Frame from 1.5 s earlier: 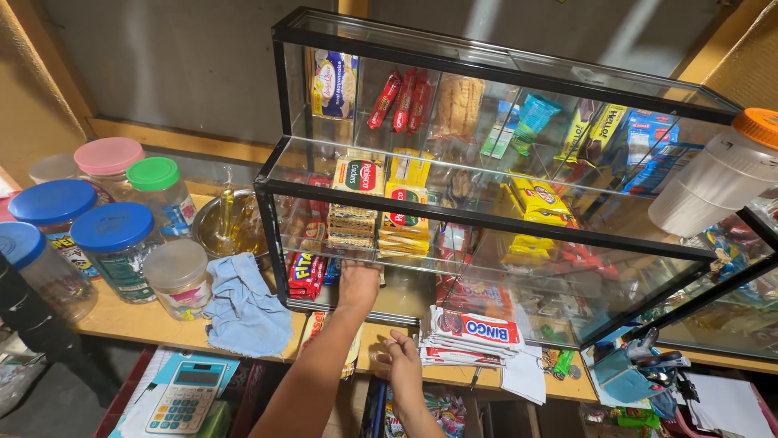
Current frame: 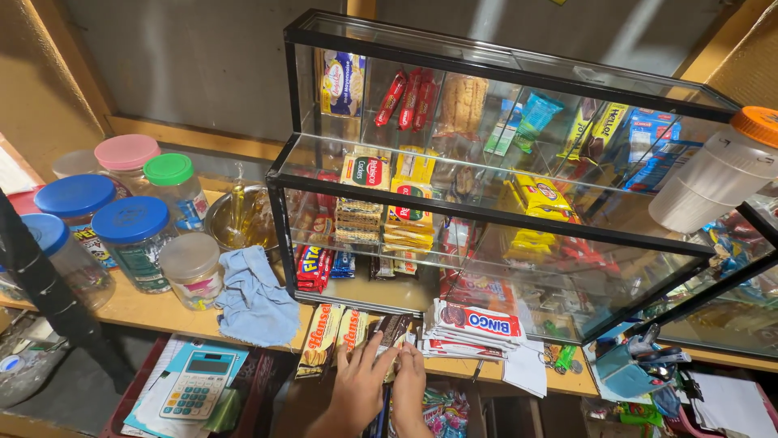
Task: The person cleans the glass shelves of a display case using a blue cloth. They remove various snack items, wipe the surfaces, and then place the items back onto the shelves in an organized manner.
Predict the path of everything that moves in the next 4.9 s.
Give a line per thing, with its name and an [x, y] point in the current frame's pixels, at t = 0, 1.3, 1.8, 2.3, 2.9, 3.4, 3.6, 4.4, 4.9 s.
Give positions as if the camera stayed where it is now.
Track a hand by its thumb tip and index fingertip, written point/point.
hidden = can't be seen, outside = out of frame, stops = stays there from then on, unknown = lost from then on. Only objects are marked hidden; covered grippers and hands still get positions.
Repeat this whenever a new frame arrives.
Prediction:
bunch of Hansel and brown biscuit packs: [371, 332] [379, 332] [326, 327] stops
bunch of cream and orange Hansel packs: [394, 265] [394, 265] [395, 264] [383, 280] [359, 336] [372, 331] [359, 344] stops
left hand: [380, 378]/[393, 347] [386, 336]/[384, 308] [400, 276]/[407, 263] [373, 302]/[382, 283] [343, 373]/[355, 341] [375, 306]/[372, 282] [401, 272]/[394, 257] [435, 232]/[425, 223] [387, 289]/[390, 267]
right hand: [407, 349]/[402, 343] [402, 349]/[400, 340] [413, 338]/[410, 329] [410, 332]/[403, 321] [378, 341]/[373, 329] [393, 328]/[388, 316] [403, 317]/[399, 306] [421, 330]/[415, 320] [424, 328]/[414, 319]

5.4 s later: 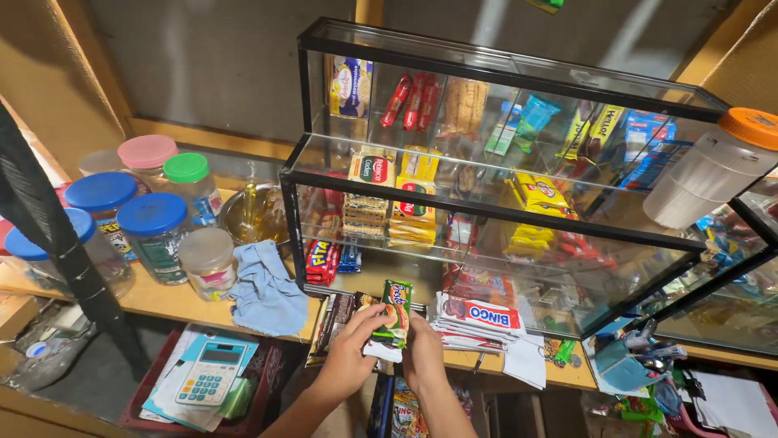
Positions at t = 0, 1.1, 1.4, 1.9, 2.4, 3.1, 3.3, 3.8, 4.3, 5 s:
green Presto snack pack: [393, 316] [444, 300] [440, 306] [421, 296] [356, 323] [311, 334] stops
bunch of blue Oreo packs: [349, 259] [349, 259] [349, 259] [349, 259] [349, 259] [345, 255] [345, 254] [342, 251] [348, 265] [363, 308]
left hand: [374, 349]/[390, 318] [432, 331]/[428, 300] [428, 336]/[427, 309] [406, 332]/[406, 307] [336, 343]/[341, 319] [353, 275]/[361, 263] [356, 268]/[358, 263] [354, 262]/[357, 259] [347, 280]/[348, 264] [363, 359]/[365, 322]
right hand: [413, 316]/[401, 306] [488, 314]/[500, 317] [481, 319]/[493, 320] [483, 331]/[492, 326] [439, 333]/[438, 321] [395, 312]/[390, 301] [398, 309]/[393, 299] [399, 306]/[395, 297] [387, 299]/[384, 288] [378, 322]/[374, 315]

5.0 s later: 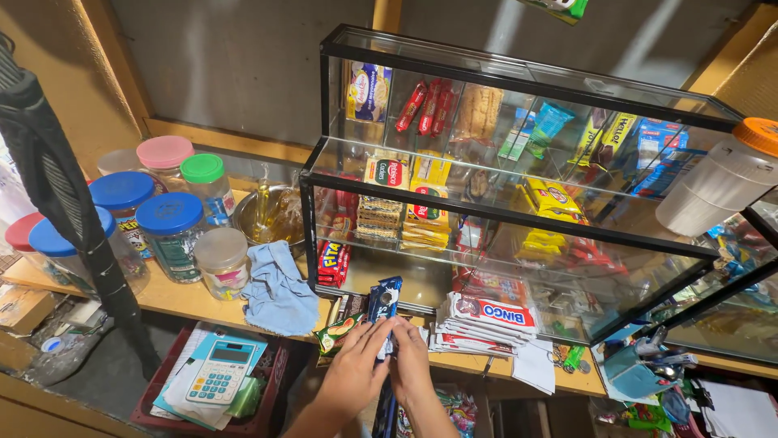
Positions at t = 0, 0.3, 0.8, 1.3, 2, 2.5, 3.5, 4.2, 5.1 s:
bunch of blue Oreo packs: [384, 310] [384, 316] [374, 310] [373, 308] [372, 327] stops
bunch of red Fita cracker packs: [332, 262] [332, 262] [332, 262] [332, 262] [332, 262] [330, 251] [343, 252] [398, 272] [443, 267]
left hand: [385, 360]/[388, 324] [386, 365]/[386, 335] [377, 350]/[370, 323] [380, 343]/[369, 316] [360, 297]/[354, 280] [344, 279]/[346, 274] [344, 257]/[349, 253] [389, 272]/[394, 264] [395, 310]/[406, 300]
right hand: [397, 325]/[393, 318] [394, 333]/[393, 325] [386, 328]/[390, 322] [386, 326]/[386, 322] [384, 289]/[395, 276] [362, 272]/[371, 258] [380, 273]/[384, 263] [407, 285]/[408, 271] [463, 303]/[463, 291]

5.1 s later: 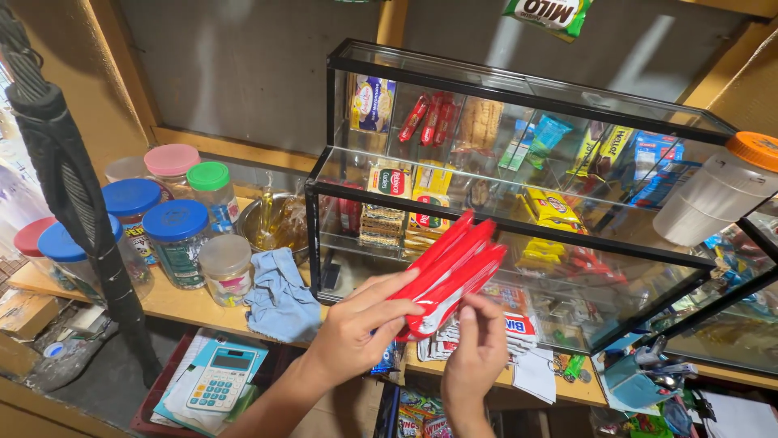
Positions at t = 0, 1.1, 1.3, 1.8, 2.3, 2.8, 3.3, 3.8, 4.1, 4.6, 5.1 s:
bunch of red Fita cracker packs: [447, 275] [481, 180] [476, 183] stops
single red Fita cracker pack: [349, 215] [349, 215] [349, 215] [349, 215] [349, 215] [349, 215] [346, 210] [357, 211] [360, 228] [366, 262] [387, 294]
left hand: [402, 316]/[414, 306] [427, 198]/[444, 194] [424, 203]/[444, 195] [374, 281]/[385, 272] [350, 265]/[350, 243] [365, 225]/[358, 195] [367, 229]/[343, 204] [369, 217]/[352, 205] [368, 229]/[363, 222] [353, 268]/[359, 255] [377, 319]/[394, 298]
right hand: [468, 311]/[468, 299] [475, 225]/[483, 208] [473, 239]/[478, 218] [415, 293]/[410, 280] [375, 271]/[382, 257] [372, 259]/[379, 262] [375, 266]/[383, 258] [383, 270]/[393, 263] [385, 272]/[395, 260] [395, 284]/[401, 268] [417, 304]/[405, 297]

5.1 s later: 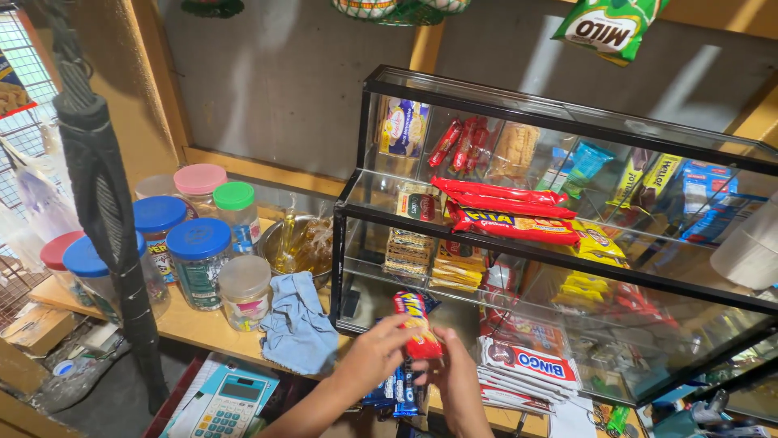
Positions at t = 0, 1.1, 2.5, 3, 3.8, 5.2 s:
bunch of blue Oreo packs: [396, 388] [396, 388] [396, 388] [396, 388] [396, 388] [401, 355]
single red Fita cracker pack: [417, 326] [468, 357] [487, 285] [477, 230] [423, 201] [429, 202]
single blue Oreo pack: [428, 302] hidden [395, 237] [392, 190] [399, 193] [399, 193]
left hand: [403, 353]/[423, 330] [446, 287]/[447, 269] [380, 285]/[404, 246] [394, 231]/[425, 183] [413, 222]/[434, 190] [394, 362]/[392, 348]
right hand: [446, 338]/[432, 329] [486, 378]/[482, 357] [542, 324]/[529, 289] [530, 256]/[520, 231] [485, 274]/[468, 265] [400, 383]/[421, 364]

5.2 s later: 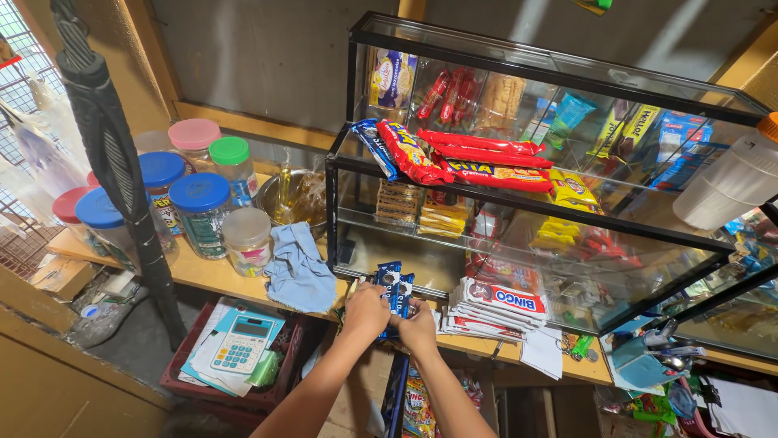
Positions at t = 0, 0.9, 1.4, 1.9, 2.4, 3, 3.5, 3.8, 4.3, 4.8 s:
green Presto snack pack: hidden [359, 313] [368, 308] [375, 309] [387, 312] [387, 312] [387, 312] [387, 312] [388, 311] [380, 310]
bunch of blue Oreo packs: [391, 296] [402, 292] [405, 299] [421, 302] [577, 208] [596, 198] [586, 199] stops
left hand: [384, 300]/[383, 289] [349, 290]/[346, 289] [372, 308]/[366, 299] [394, 299]/[391, 266] [549, 258]/[541, 215] [607, 221]/[591, 196] [482, 270]/[480, 248] [372, 275]/[369, 259] [372, 309]/[371, 292] [286, 260]/[288, 262]
right hand: [390, 318]/[409, 303] [407, 306]/[419, 292] [413, 316]/[423, 298] [434, 334]/[449, 297] [566, 246]/[598, 228] [641, 214]/[620, 215] [535, 271]/[524, 266] [458, 276]/[451, 267] [439, 295]/[435, 286] [429, 294]/[424, 286]

